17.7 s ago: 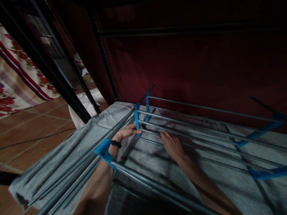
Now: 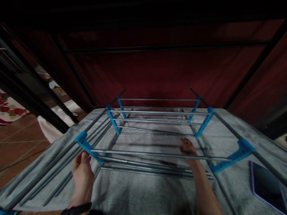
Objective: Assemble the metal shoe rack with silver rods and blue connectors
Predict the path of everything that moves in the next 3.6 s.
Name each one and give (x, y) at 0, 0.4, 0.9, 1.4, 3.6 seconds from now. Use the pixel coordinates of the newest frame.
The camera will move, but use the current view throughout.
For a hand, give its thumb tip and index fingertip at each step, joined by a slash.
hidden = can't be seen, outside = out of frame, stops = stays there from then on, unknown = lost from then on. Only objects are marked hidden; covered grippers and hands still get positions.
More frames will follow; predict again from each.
shoe rack frame with silver rods and blue connectors: (158, 121) (158, 121) (158, 119) (161, 115) (162, 117)
right hand: (182, 147)/(180, 140) (188, 142)/(189, 134) (195, 138)/(201, 131) (198, 134)/(208, 125) (196, 133)/(204, 125)

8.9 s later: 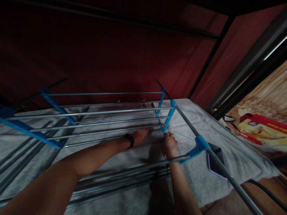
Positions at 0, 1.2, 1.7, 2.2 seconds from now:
shoe rack frame with silver rods and blue connectors: (107, 122) (108, 122) (123, 121) (112, 123)

